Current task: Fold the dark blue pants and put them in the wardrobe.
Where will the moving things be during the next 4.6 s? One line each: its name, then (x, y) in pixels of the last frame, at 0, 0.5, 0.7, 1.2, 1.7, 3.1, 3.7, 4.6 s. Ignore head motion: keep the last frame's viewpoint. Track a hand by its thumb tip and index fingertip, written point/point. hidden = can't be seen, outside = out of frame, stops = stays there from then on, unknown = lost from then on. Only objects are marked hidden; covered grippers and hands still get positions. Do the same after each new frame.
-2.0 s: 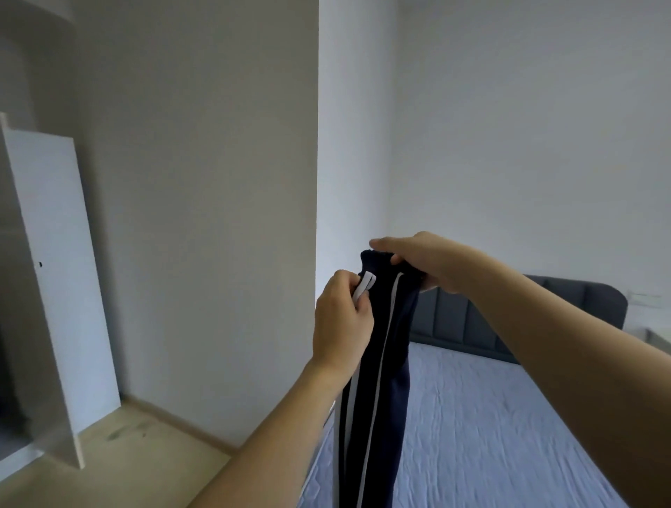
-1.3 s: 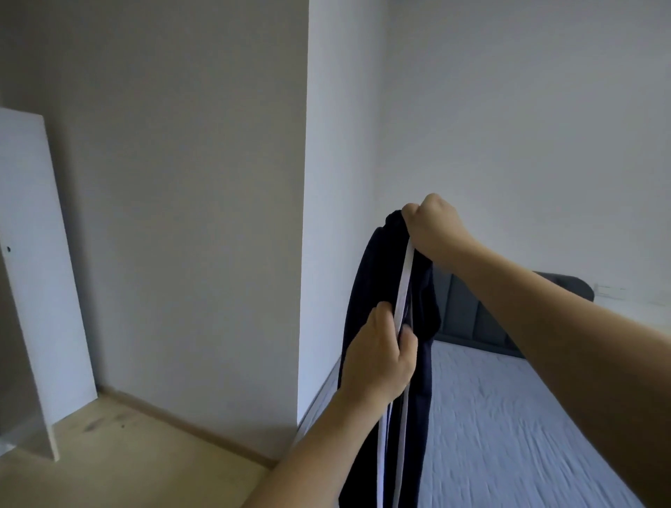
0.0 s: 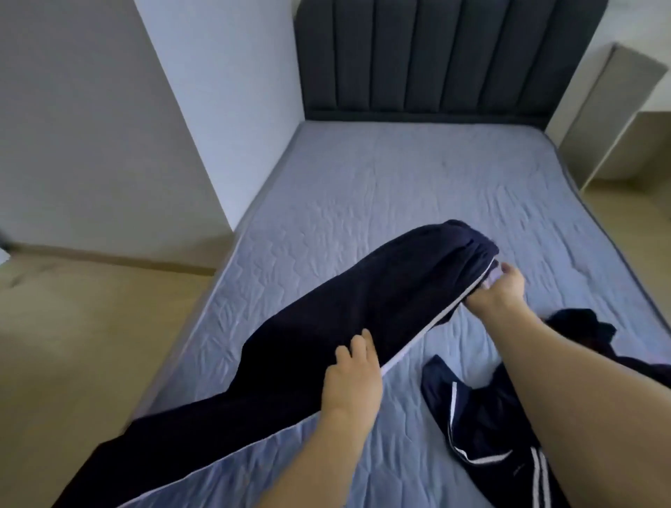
dark blue pants with white stripes: (299, 361) (343, 409) (342, 398) (371, 343) (360, 352) (333, 347) (311, 369) (301, 382)
left hand: (358, 374)/(365, 326) (342, 362)/(327, 347) (338, 350)/(331, 352) (369, 299)/(359, 294) (354, 306)/(342, 303) (292, 340)/(283, 338) (189, 392)/(184, 393) (203, 389)/(202, 388)
right hand: (489, 262)/(470, 253) (441, 353)/(447, 357) (439, 337)/(441, 338) (463, 304)/(468, 313) (429, 311)/(434, 316) (345, 367)/(347, 359) (313, 384)/(320, 377) (242, 460)/(238, 446)

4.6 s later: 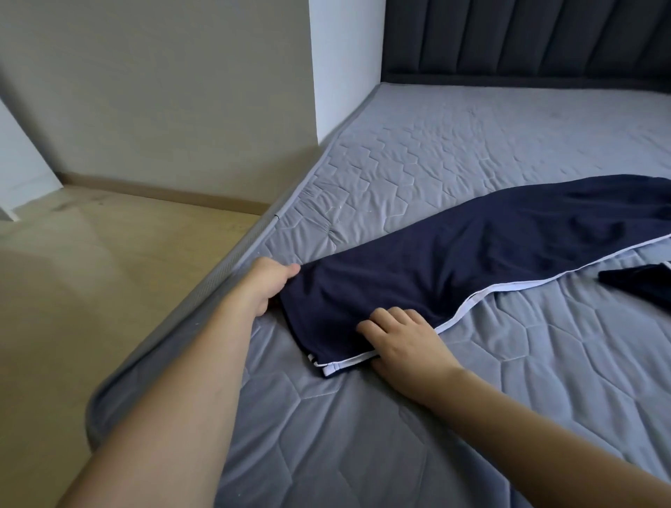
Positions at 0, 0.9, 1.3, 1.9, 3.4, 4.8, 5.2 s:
dark blue pants with white stripes: (477, 243) (498, 254) (576, 233) (539, 248) (520, 253) (487, 110) hidden
left hand: (299, 266)/(292, 273) (470, 148)/(463, 151) (616, 138)/(601, 153) (590, 190)/(567, 176) (448, 203)/(442, 191) (457, 5)/(418, 54) unknown
right hand: (375, 357)/(366, 337) (574, 200)/(570, 205) outside outside (584, 233)/(558, 235) (566, 22)/(550, 43) unknown

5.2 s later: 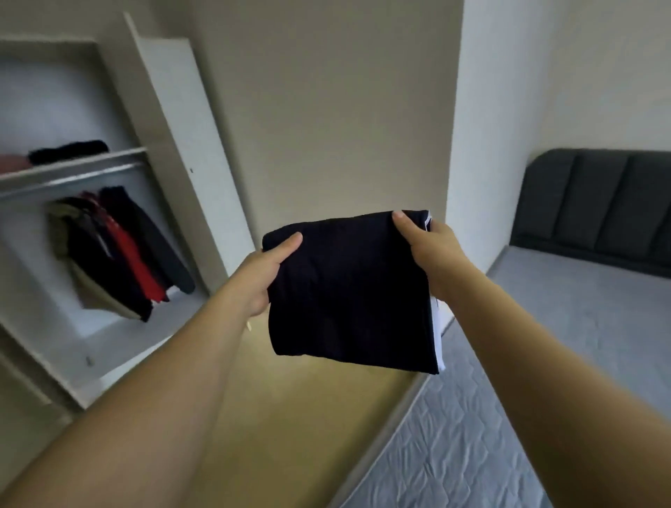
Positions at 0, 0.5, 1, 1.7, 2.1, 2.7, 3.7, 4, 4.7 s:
dark blue pants with white stripes: (353, 293) (35, 189) (38, 168) (41, 139) (55, 127) (81, 165) (79, 155) (68, 146) (68, 146)
left hand: (307, 233)/(304, 246) outside/(4, 145) outside (5, 119)/(5, 121) (19, 108)/(18, 112) (44, 154)/(40, 158) (44, 146)/(34, 147) (74, 136)/(67, 131) (137, 144)/(139, 133)
right hand: (395, 208)/(397, 221) (101, 103)/(117, 121) (67, 122)/(72, 129) (57, 105)/(63, 113) (62, 97)/(70, 103) (95, 156)/(92, 146) (89, 132)/(100, 134) (101, 133)/(110, 131) (152, 147)/(159, 135)

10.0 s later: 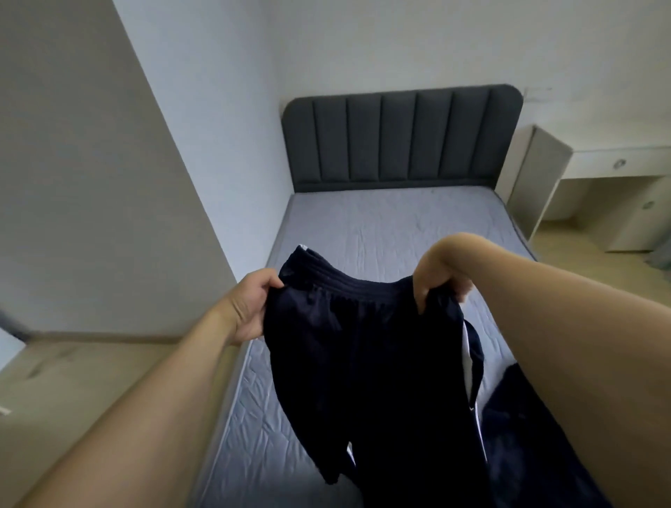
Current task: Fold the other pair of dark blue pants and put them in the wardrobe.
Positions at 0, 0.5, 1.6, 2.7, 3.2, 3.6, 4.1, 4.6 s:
shiny dark blue pants with white stripes: (377, 398) (365, 370) (365, 397) (362, 413) (348, 410) (333, 417) (327, 430) (352, 426)
left hand: (287, 287)/(307, 294) (331, 299)/(318, 296) (303, 424)/(310, 419) (259, 483)/(262, 471) outside/(262, 503) outside/(268, 500) outside (275, 493)/(262, 488)
right hand: (427, 313)/(427, 314) (398, 311)/(398, 292) (363, 407)/(363, 404) (318, 439)/(322, 440) (312, 473)/(305, 476) (315, 450)/(304, 447) (316, 462)/(309, 463) (331, 499)/(328, 507)

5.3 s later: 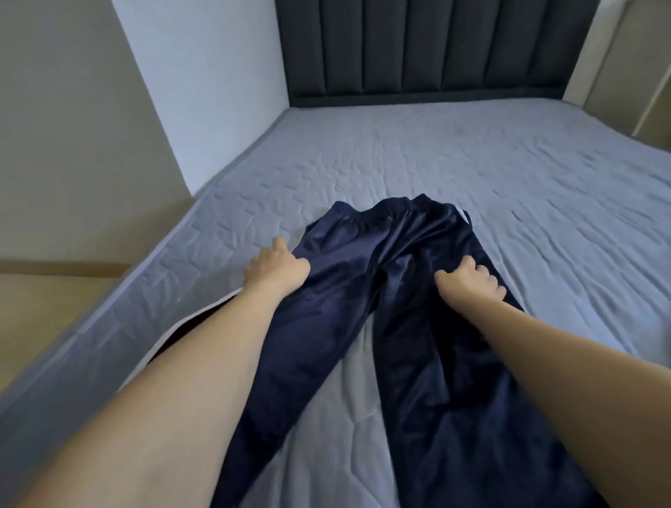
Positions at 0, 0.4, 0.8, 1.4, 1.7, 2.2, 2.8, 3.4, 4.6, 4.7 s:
shiny dark blue pants with white stripes: (377, 314) (380, 310) (382, 274) (391, 310) (425, 366) (529, 487) outside outside outside outside
left hand: (295, 265)/(280, 247) (341, 245)/(336, 229) (342, 203)/(316, 191) (390, 339)/(356, 315) (504, 479)/(476, 462) outside outside outside outside outside
right hand: (443, 275)/(467, 263) (447, 252)/(444, 243) (429, 193)/(452, 176) (469, 350)/(488, 317) (591, 462)/(608, 449) outside unknown

